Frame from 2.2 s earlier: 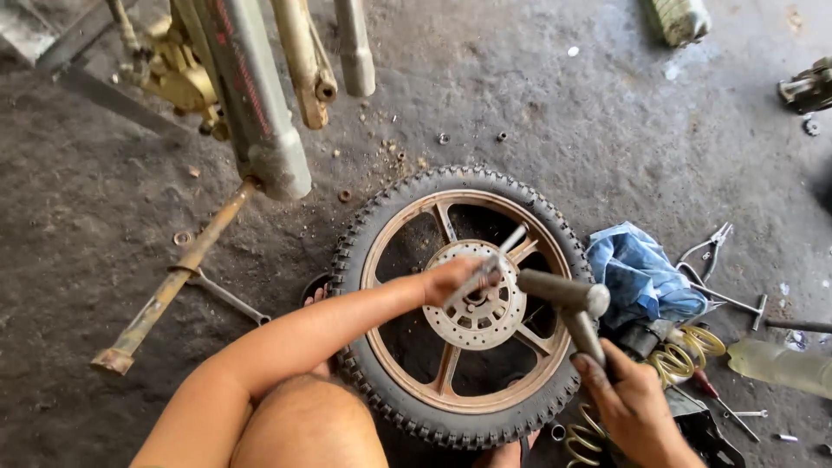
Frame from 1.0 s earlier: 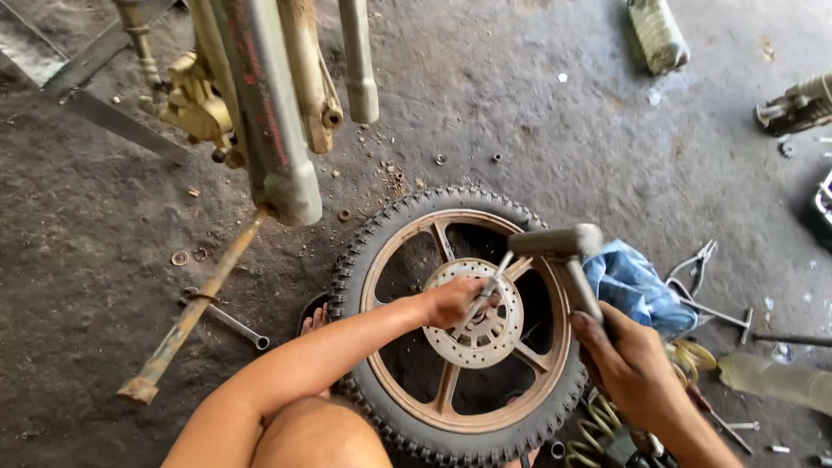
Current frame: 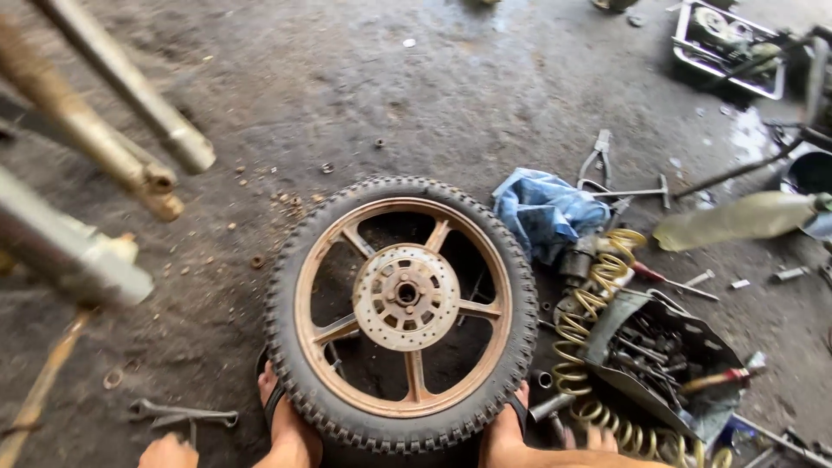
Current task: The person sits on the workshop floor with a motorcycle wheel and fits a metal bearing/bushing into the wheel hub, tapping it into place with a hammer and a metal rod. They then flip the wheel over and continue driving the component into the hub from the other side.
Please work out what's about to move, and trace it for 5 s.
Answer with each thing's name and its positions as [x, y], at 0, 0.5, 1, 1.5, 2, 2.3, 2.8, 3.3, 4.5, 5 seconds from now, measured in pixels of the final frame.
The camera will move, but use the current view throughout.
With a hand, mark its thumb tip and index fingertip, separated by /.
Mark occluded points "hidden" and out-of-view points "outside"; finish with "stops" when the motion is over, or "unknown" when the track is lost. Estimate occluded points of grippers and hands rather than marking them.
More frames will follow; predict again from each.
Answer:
metal wheel bearing: hidden hidden [528, 258] [398, 290] [393, 313] [391, 322] [392, 317] [397, 287] stops
small dark metal ring: hidden [254, 340] [273, 352] [293, 364] [292, 360] [295, 358] [295, 357] [295, 361] [302, 351] [307, 367]
left hand: [289, 363]/[272, 356] [262, 340]/[257, 331] [271, 343]/[275, 329] [299, 354]/[306, 341] [300, 351]/[305, 336] [301, 348]/[307, 335] [301, 349]/[307, 334] [298, 349]/[305, 339] [312, 352]/[315, 333] [311, 382]/[316, 360]
right hand: [571, 455]/[579, 441] [549, 264]/[543, 250] [509, 253]/[514, 241] [393, 302]/[390, 271] [382, 323]/[383, 285] [390, 327]/[384, 290] [386, 322]/[385, 295] [399, 297]/[385, 268] [482, 326]/[491, 303] unknown

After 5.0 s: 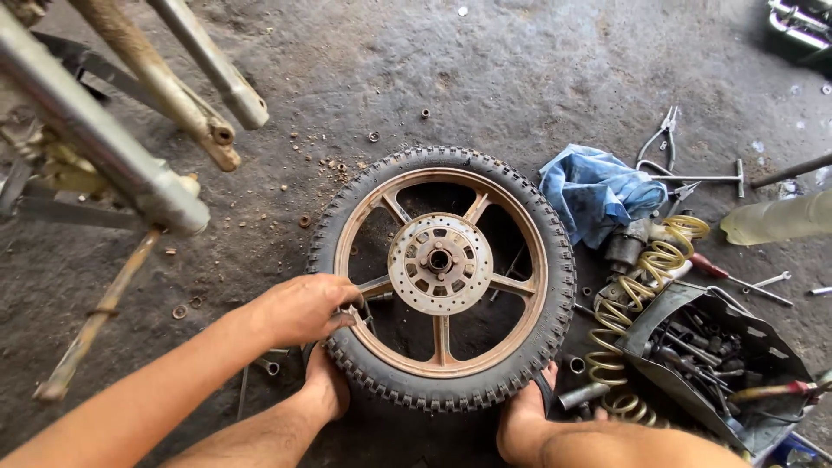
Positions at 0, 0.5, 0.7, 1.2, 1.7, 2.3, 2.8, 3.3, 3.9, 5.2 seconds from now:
metal hammer: hidden hidden [605, 324] [477, 262] [467, 260] [465, 257] [466, 255] [465, 260] [450, 258] [440, 253]
metal wheel bearing: [439, 260] [443, 254] [437, 253] [434, 256] [430, 253] [429, 253] [428, 252] [426, 249] stops
small dark metal ring: [347, 311] hidden hidden hidden hidden hidden hidden hidden [393, 240] [393, 244]
left hand: [350, 324]/[355, 306] [437, 269]/[439, 239] [437, 271]/[436, 242] [429, 263]/[431, 234] [427, 261]/[427, 235] [427, 261]/[427, 234] [426, 262]/[427, 234] [424, 261]/[426, 233] [387, 235]/[381, 207] [387, 236]/[384, 216]

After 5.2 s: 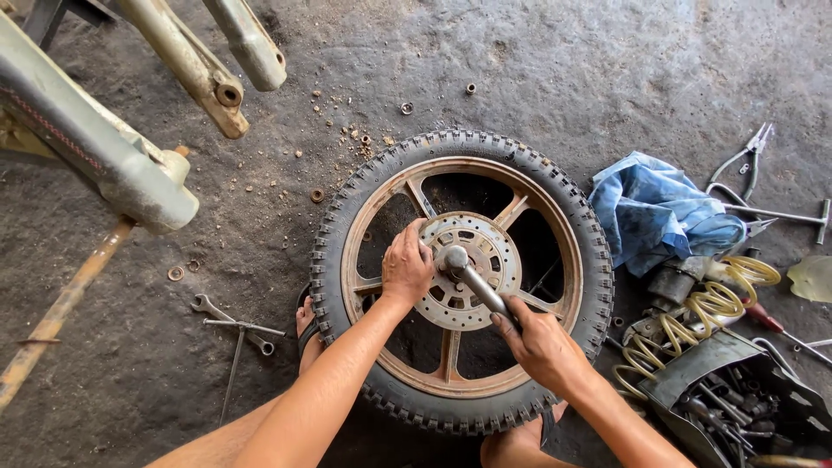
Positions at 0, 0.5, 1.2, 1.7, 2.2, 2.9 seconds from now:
metal hammer: [477, 283] [506, 296] [489, 279] [489, 301] [490, 270] [479, 299]
right hand: [497, 319]/[503, 306] [522, 333]/[525, 313] [506, 315]/[511, 301] [508, 339]/[514, 319] [506, 309]/[511, 289] [502, 334]/[506, 314]

